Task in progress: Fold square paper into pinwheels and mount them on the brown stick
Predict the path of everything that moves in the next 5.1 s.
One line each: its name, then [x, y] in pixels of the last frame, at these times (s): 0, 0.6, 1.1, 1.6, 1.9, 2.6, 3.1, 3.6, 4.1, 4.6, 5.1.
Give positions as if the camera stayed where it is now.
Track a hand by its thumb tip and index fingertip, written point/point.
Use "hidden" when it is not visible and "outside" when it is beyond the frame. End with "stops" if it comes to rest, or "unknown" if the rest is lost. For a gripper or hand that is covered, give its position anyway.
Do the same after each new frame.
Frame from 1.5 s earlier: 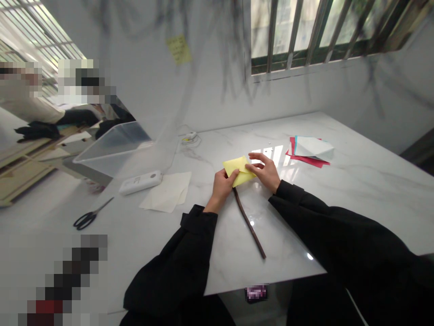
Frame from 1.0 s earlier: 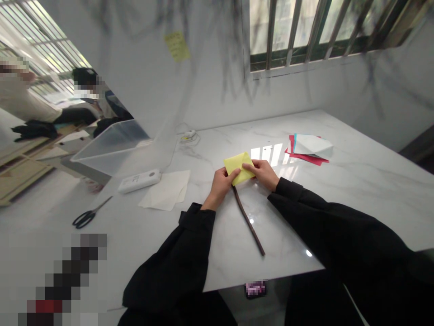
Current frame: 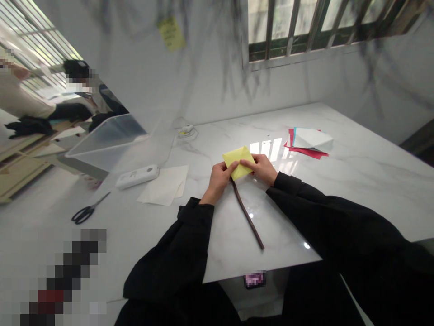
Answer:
yellow folded paper pinwheel: [239, 163] [238, 163] [239, 166] [227, 158] [225, 158] [227, 159] [228, 161] [231, 160] [233, 162] [233, 162] [236, 164]
small metal pin: hidden hidden hidden hidden hidden [269, 143] [266, 146] [262, 152] [251, 157] [246, 161] [242, 165]
left hand: [239, 162]/[239, 164] [240, 163]/[239, 163] [242, 165]/[240, 165] [229, 158]/[227, 158] [226, 157]/[225, 158] [227, 159]/[226, 160] [228, 159]/[229, 161] [232, 161]/[230, 161] [233, 161]/[231, 161] [235, 161]/[232, 161] [239, 163]/[236, 162]
right hand: [238, 161]/[241, 165] [238, 160]/[240, 165] [245, 150]/[243, 157] [240, 157]/[241, 172] [246, 156]/[246, 162] [270, 143]/[271, 142] [266, 145]/[267, 146] [260, 150]/[263, 149] [250, 158]/[252, 158] [246, 162]/[247, 162] [242, 168]/[242, 167]

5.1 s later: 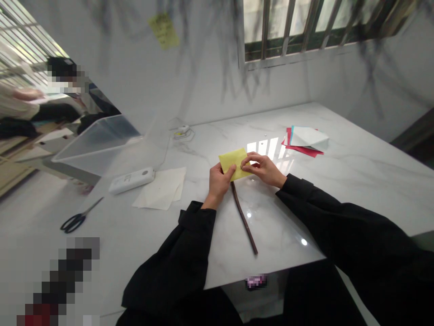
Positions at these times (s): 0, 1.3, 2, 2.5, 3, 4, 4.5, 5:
right hand: [241, 169]/[242, 168] [241, 168]/[243, 167] [241, 165]/[246, 164] [242, 166]/[244, 156] [242, 165]/[245, 147] [243, 165]/[244, 167] stops

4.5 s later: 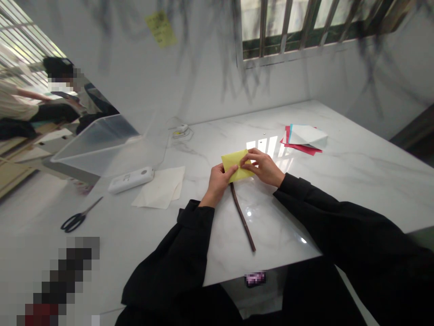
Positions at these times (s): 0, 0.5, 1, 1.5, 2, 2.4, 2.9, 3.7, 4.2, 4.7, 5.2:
yellow folded paper pinwheel: [237, 167] [238, 167] [237, 166] [239, 165] [238, 165] [238, 165] [239, 165] [243, 165] [248, 162] [248, 166] [247, 167]
brown wooden stick: [241, 216] [241, 216] [241, 216] [241, 216] [241, 216] [241, 216] [241, 216] [241, 216] [226, 208] [213, 199] [218, 202]
left hand: [240, 165]/[238, 166] [241, 166]/[240, 165] [241, 165]/[240, 164] [240, 164]/[239, 164] [240, 163]/[239, 163] [241, 164]/[239, 164] [241, 164]/[239, 165] [235, 161]/[234, 160] [232, 171]/[229, 159] [230, 169]/[231, 164] [237, 174]/[238, 170]
right hand: [241, 165]/[241, 167] [241, 166]/[241, 167] [238, 165]/[242, 165] [238, 165]/[242, 150] [238, 165]/[243, 159] [239, 165]/[242, 159] [238, 165]/[242, 160] [241, 164]/[240, 159] [250, 162]/[247, 159] [247, 166]/[248, 165] [246, 164]/[247, 165]

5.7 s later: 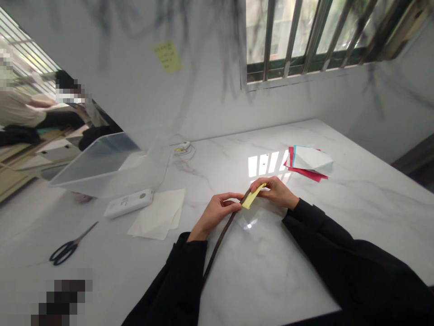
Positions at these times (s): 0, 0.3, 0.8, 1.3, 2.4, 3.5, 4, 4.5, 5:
yellow folded paper pinwheel: [253, 196] [250, 194] [253, 194] [249, 190] [239, 185] [247, 186] [243, 183] [242, 181] [247, 186]
brown wooden stick: [222, 235] [222, 237] [224, 237] [220, 243] [215, 242] [218, 243] stops
small metal pin: hidden hidden hidden [250, 192] [240, 186] [247, 190] [244, 188] [242, 185] [248, 190]
left hand: [244, 206]/[245, 199] [244, 208]/[245, 199] [244, 209]/[245, 201] [239, 217]/[238, 205] [232, 212]/[230, 200] [235, 216]/[234, 203] [233, 213]/[232, 201] [233, 212]/[231, 201] [236, 217]/[234, 205]
right hand: [252, 194]/[252, 193] [251, 196]/[249, 191] [255, 195]/[254, 185] [261, 190]/[262, 173] [262, 197]/[256, 193] [262, 199]/[258, 183] [264, 198]/[257, 191] [261, 200]/[256, 189] [267, 196]/[265, 171]

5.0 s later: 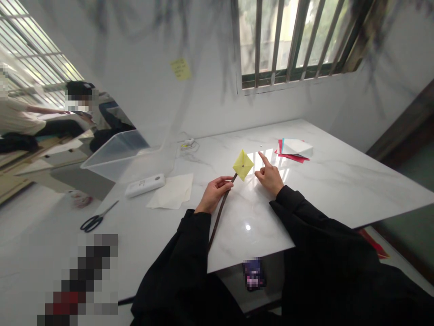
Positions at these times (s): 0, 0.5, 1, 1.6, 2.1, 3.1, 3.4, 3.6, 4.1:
right hand: [259, 173]/[257, 155] [259, 175]/[255, 173] [257, 176]/[252, 175] [257, 176]/[252, 175] [258, 175]/[254, 162] [259, 174]/[253, 166] [258, 174]/[255, 178] [259, 173]/[254, 169] [256, 176]/[254, 181]

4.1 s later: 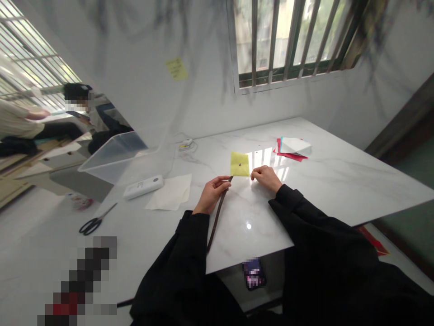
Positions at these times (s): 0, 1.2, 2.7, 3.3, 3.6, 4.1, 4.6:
yellow folded paper pinwheel: [240, 165] [229, 157] [221, 159] [225, 163] stops
brown wooden stick: [219, 207] [219, 200] [241, 200] [247, 209] [242, 217] [238, 216] [233, 218]
small metal pin: [240, 165] [230, 157] [223, 159] [227, 164] stops
left hand: [232, 183]/[230, 179] [226, 179]/[225, 172] [221, 161]/[219, 161] [224, 163]/[226, 161] [226, 165]/[229, 162] stops
right hand: [255, 175]/[252, 181] [254, 177]/[250, 181] [234, 190]/[233, 197] [233, 168]/[231, 167] stops

